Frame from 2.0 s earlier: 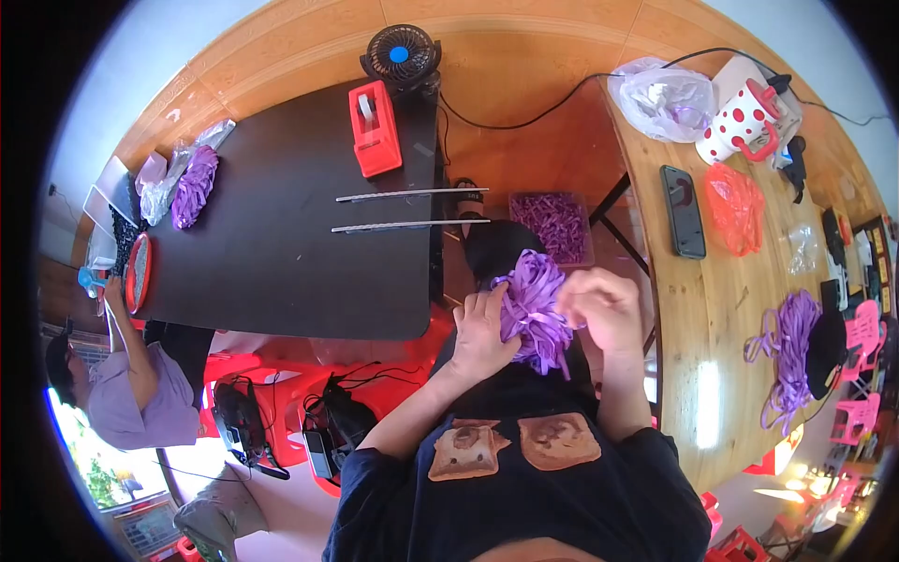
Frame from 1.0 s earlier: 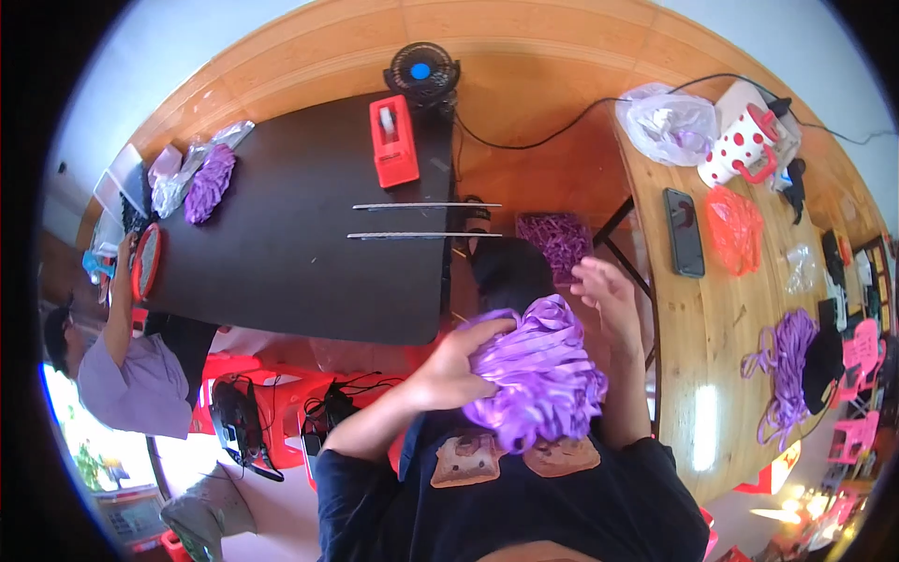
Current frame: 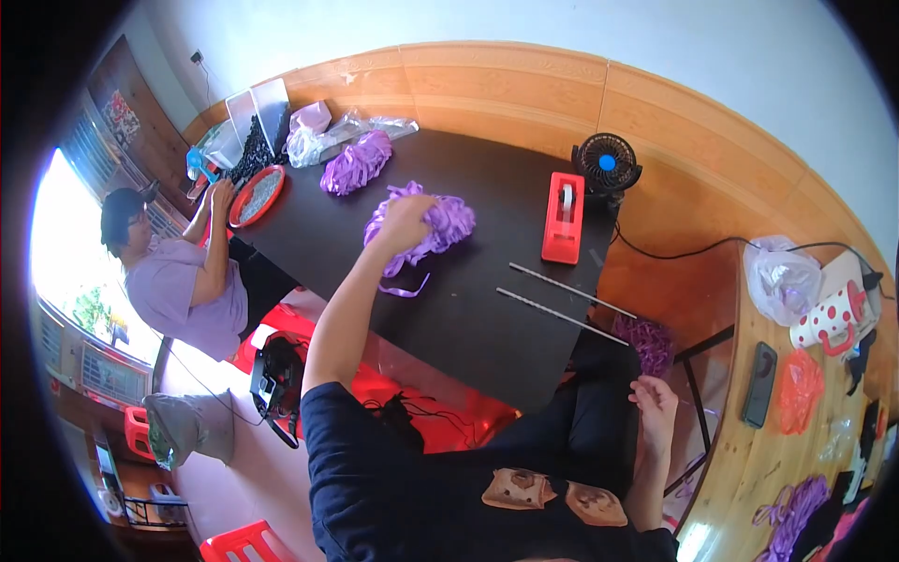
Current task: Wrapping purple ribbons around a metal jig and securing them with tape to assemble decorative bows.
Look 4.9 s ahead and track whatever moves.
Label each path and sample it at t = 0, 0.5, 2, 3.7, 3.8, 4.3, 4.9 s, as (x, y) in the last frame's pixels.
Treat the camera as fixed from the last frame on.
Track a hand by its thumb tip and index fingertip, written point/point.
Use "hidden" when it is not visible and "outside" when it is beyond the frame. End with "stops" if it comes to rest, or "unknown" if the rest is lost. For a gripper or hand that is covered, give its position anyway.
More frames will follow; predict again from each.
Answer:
large bundle of purple ribbons: (426, 228) (417, 154) (437, 234) (422, 246) (421, 246) (419, 245) (414, 250)
short purple ribbon strip: hidden hidden hidden (413, 230) (412, 229) (404, 212) (423, 213)
left hand: (431, 230)/(436, 205) (391, 141)/(394, 121) (401, 249)/(403, 229) (402, 237)/(401, 231) (401, 237)/(402, 228) (380, 214)/(389, 220) (369, 198)/(382, 203)
right hand: (641, 386)/(641, 377) (641, 379)/(639, 373) (619, 375)/(618, 371) (441, 245)/(438, 235) (433, 245)/(428, 237) (429, 225)/(432, 225) (470, 205)/(457, 197)

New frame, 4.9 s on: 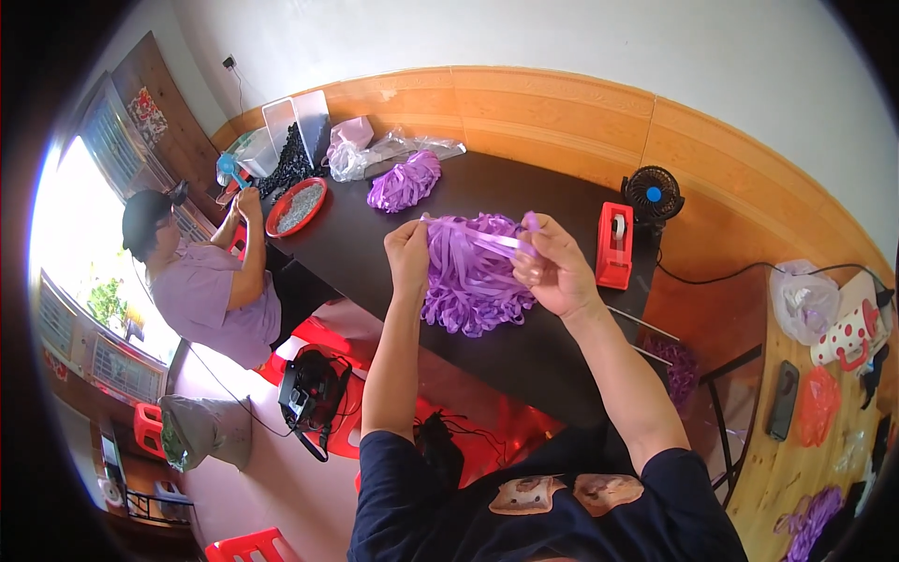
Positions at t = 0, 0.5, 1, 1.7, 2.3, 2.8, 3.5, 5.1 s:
large bundle of purple ribbons: (473, 274) (481, 272) (481, 272) (475, 128) (514, 248) stops
short purple ribbon strip: (485, 239) (420, 203) (569, 333) (632, 408) (629, 418) (607, 293) (747, 334) (805, 318)
left hand: (424, 219)/(436, 226) (401, 168)/(403, 175) (457, 248)/(425, 203) (423, 87)/(423, 76) (483, 324)/(483, 275) (621, 271)/(625, 282) (741, 323)/(748, 326) (598, 278)/(607, 267)
right hand: (541, 235)/(527, 226) (548, 278)/(549, 249) (616, 345)/(607, 341) (677, 417)/(675, 407) (648, 440)/(642, 432) (715, 396)/(710, 396) (734, 340)/(740, 289) (813, 318)/(812, 314)

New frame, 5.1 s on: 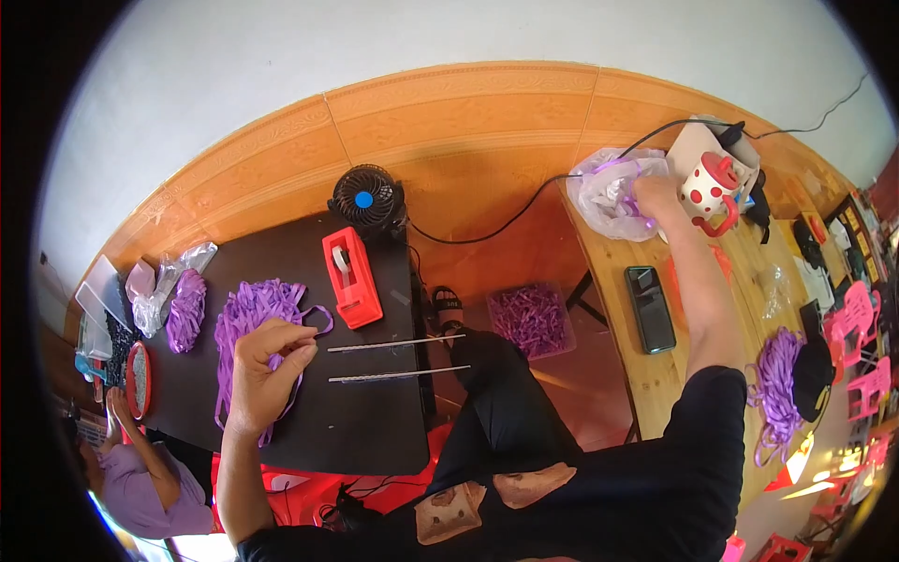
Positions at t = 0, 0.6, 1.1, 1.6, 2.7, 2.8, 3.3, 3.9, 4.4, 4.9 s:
purple ribbon loop: hidden hidden hidden hidden hidden hidden (193, 361) (122, 309) (136, 263) (162, 237)
small bundle of purple ribbons: (185, 311) (185, 311) (185, 311) (185, 311) (201, 304) (206, 311) stops
left hand: (309, 354)/(313, 337) (261, 374)/(260, 361) (255, 355)/(217, 330) (302, 365)/(266, 336) (241, 325)/(235, 326) (280, 348)/(268, 351) (154, 280)/(167, 276) (81, 258)/(85, 239) (115, 199)/(123, 187) (134, 209)/(145, 206)
right hand: (647, 198)/(645, 194) (649, 159)/(651, 162) (572, 184)/(574, 181) (414, 364)/(386, 346) (403, 403)/(395, 391) (406, 419)/(395, 408) (434, 450)/(423, 440) (451, 449)/(442, 442) (442, 440)/(436, 432) (455, 426)/(450, 419)

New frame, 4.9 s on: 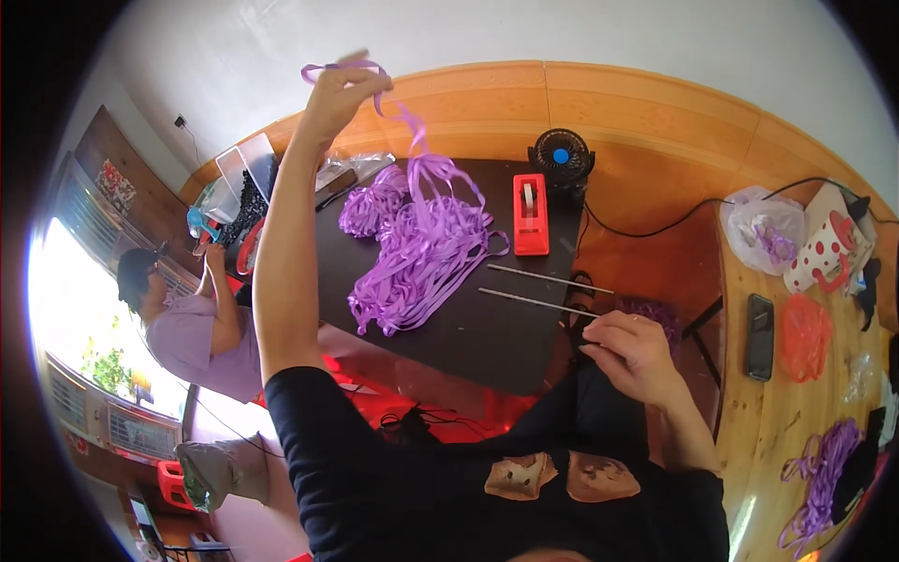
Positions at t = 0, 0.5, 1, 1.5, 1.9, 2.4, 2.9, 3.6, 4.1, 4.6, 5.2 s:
purple ribbon loop: (393, 110) (393, 136) (366, 142) (403, 132) (420, 159) (390, 221) (606, 342) (627, 362) (618, 376) (622, 366) (591, 371)
left hand: (377, 77)/(384, 81) (387, 105)/(392, 112) (356, 103)/(365, 104) (371, 54)/(397, 54) (349, 23)/(379, 22) (254, 79)/(273, 68) (486, 244)/(489, 244) (611, 387)/(616, 388) (594, 379)/(605, 381) (621, 381)/(623, 351) (574, 416)/(577, 398)
right hand: (591, 351)/(593, 340) (585, 355)/(588, 345) (489, 394)/(491, 385) (542, 352)/(542, 343) (475, 283)/(471, 255) (492, 353)/(494, 362) (623, 340)/(613, 345) (660, 345)/(660, 346) (643, 365)/(638, 357) (634, 363)/(627, 354) (616, 390)/(613, 389)

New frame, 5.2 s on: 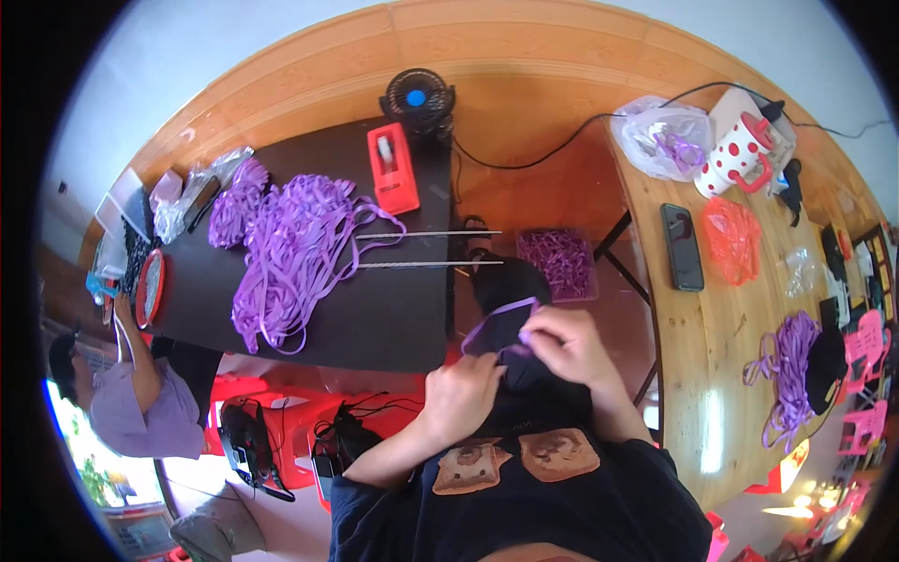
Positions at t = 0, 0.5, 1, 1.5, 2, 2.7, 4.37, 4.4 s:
purple ribbon loop: (499, 323) (516, 360) (507, 341) (513, 309) (496, 249) (489, 245) (475, 313) (476, 313)
left hand: (496, 375)/(492, 355) (509, 372)/(515, 360) (495, 331)/(519, 333) (517, 323)/(522, 319) (503, 275)/(503, 264) (494, 271)/(498, 263) (469, 401)/(473, 394) (469, 399)/(472, 393)
right hand: (532, 338)/(529, 338) (529, 356)/(524, 338) (518, 334)/(504, 309) (530, 282)/(521, 276) (504, 227)/(496, 220) (481, 234)/(479, 224) (475, 353)/(481, 354) (476, 356)/(482, 357)

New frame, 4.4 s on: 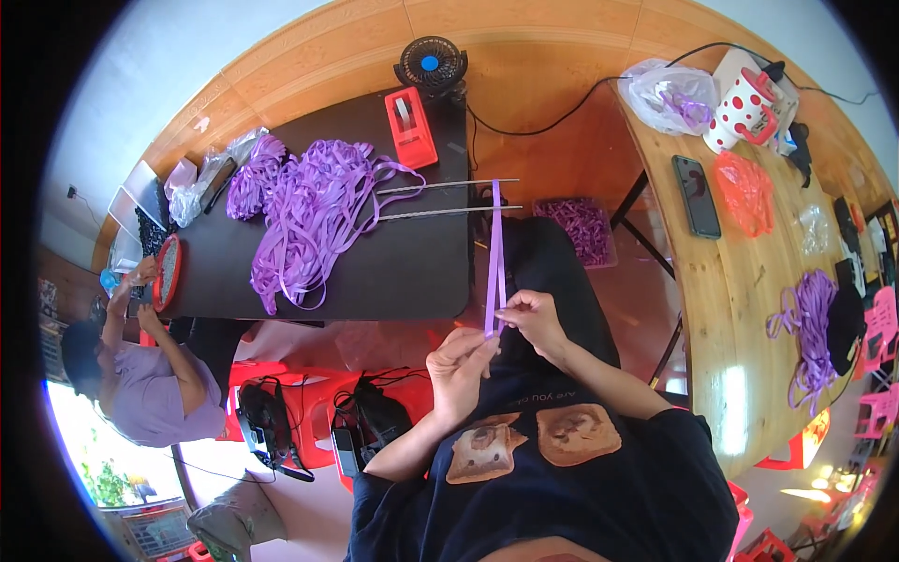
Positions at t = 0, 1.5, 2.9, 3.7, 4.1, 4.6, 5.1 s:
purple ribbon loop: (496, 264) (501, 280) (504, 259) (518, 243) (498, 169) (501, 191) (505, 223)
left hand: (493, 349)/(496, 341) (498, 301)/(491, 291) (507, 306)/(516, 302) (500, 307)/(518, 303) (520, 266)/(525, 256) (506, 215)/(492, 194) (504, 212)/(507, 205)
right hand: (497, 313)/(503, 313) (501, 374)/(512, 368) (512, 260)/(504, 248) (508, 210)/(502, 200) (493, 140)/(492, 138) (498, 171)/(503, 176) (504, 236)/(498, 234)

